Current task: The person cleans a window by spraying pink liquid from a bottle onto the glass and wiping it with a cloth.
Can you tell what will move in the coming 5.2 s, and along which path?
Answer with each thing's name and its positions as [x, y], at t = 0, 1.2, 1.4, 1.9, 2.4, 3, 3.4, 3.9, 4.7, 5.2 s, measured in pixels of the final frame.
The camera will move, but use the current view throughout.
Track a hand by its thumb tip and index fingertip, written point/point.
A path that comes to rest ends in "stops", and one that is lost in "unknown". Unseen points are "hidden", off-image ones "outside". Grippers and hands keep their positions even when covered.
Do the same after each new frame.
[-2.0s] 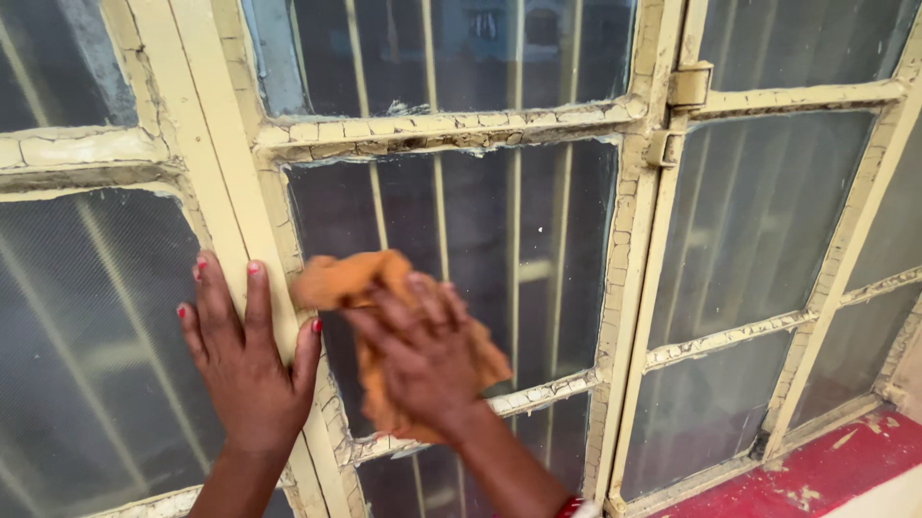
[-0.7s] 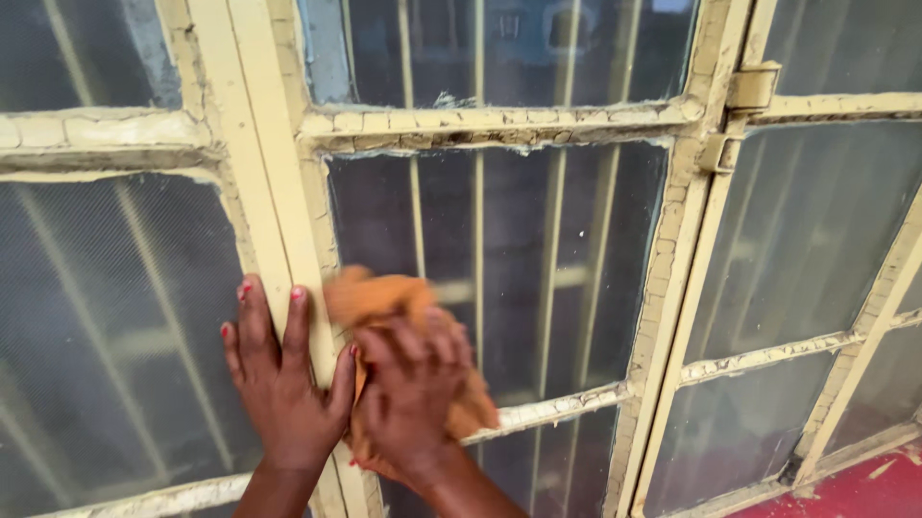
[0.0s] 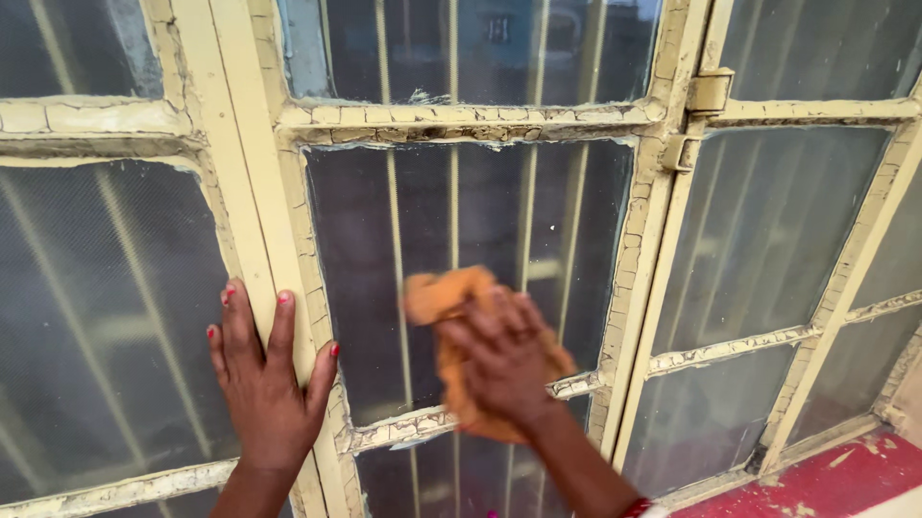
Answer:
orange cloth: [481, 350] [407, 382] [390, 395] [569, 287] [532, 192] outside outside outside outside outside
left hand: [333, 348]/[286, 296] [336, 356]/[300, 305] [335, 356]/[300, 303] [332, 328]/[307, 269] [415, 131]/[427, 38] outside outside outside outside unknown
right hand: [468, 352]/[447, 322] [383, 400]/[374, 353] [368, 400]/[355, 354] [560, 274]/[553, 231] [516, 175]/[499, 101] outside outside outside outside outside

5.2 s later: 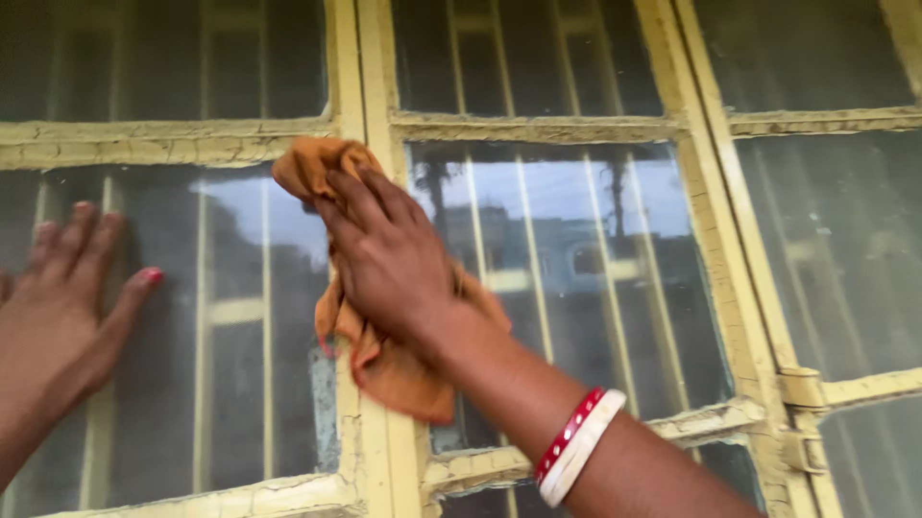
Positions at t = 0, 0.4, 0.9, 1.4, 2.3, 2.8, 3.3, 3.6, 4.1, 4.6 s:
orange cloth: [382, 281] [364, 232] [304, 309] [176, 440] [225, 273] [88, 317] [229, 309] [308, 274] [218, 348] [124, 417]
left hand: [158, 275]/[115, 208] [134, 298]/[88, 229] [90, 362]/[34, 295] [46, 393]/[37, 328] [37, 378]/outside [30, 393]/outside [20, 395]/outside [22, 401]/outside [24, 400]/outside [22, 407]/outside
right hand: [345, 246]/[324, 200] [325, 193]/[299, 152] [265, 293]/[226, 237] [112, 452]/[76, 392] [157, 244]/[151, 189] [14, 312]/outside [156, 299]/[129, 251] [270, 241]/[261, 189] [163, 324]/[147, 259] [56, 403]/[40, 335]

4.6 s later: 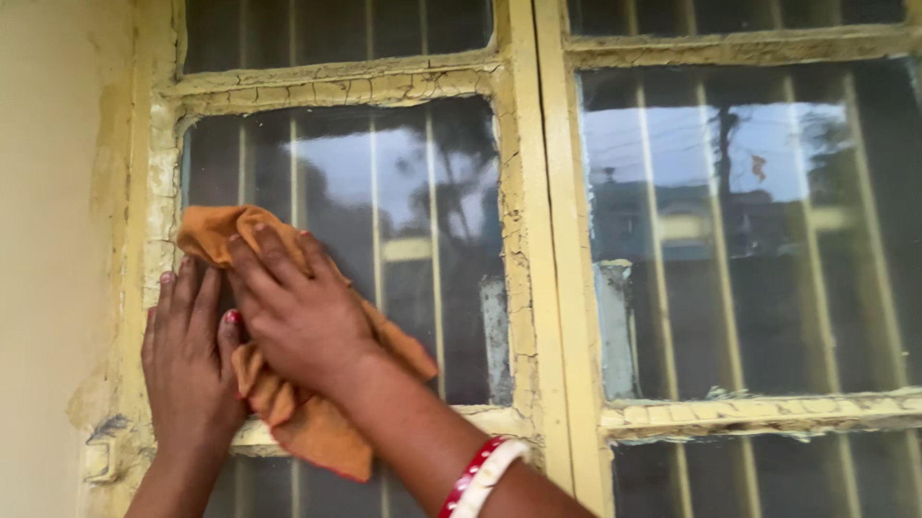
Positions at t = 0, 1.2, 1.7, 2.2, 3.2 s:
orange cloth: [295, 338] [309, 388] [304, 405] [480, 343] [541, 146]
left hand: [229, 320]/[210, 267] [226, 336]/[210, 286] [228, 339]/[213, 306] [261, 355]/[227, 310] [525, 163]/[524, 114]
right hand: [250, 320]/[237, 263] [280, 365]/[262, 306] [275, 384]/[258, 336] [447, 314]/[420, 271] [534, 116]/[538, 57]

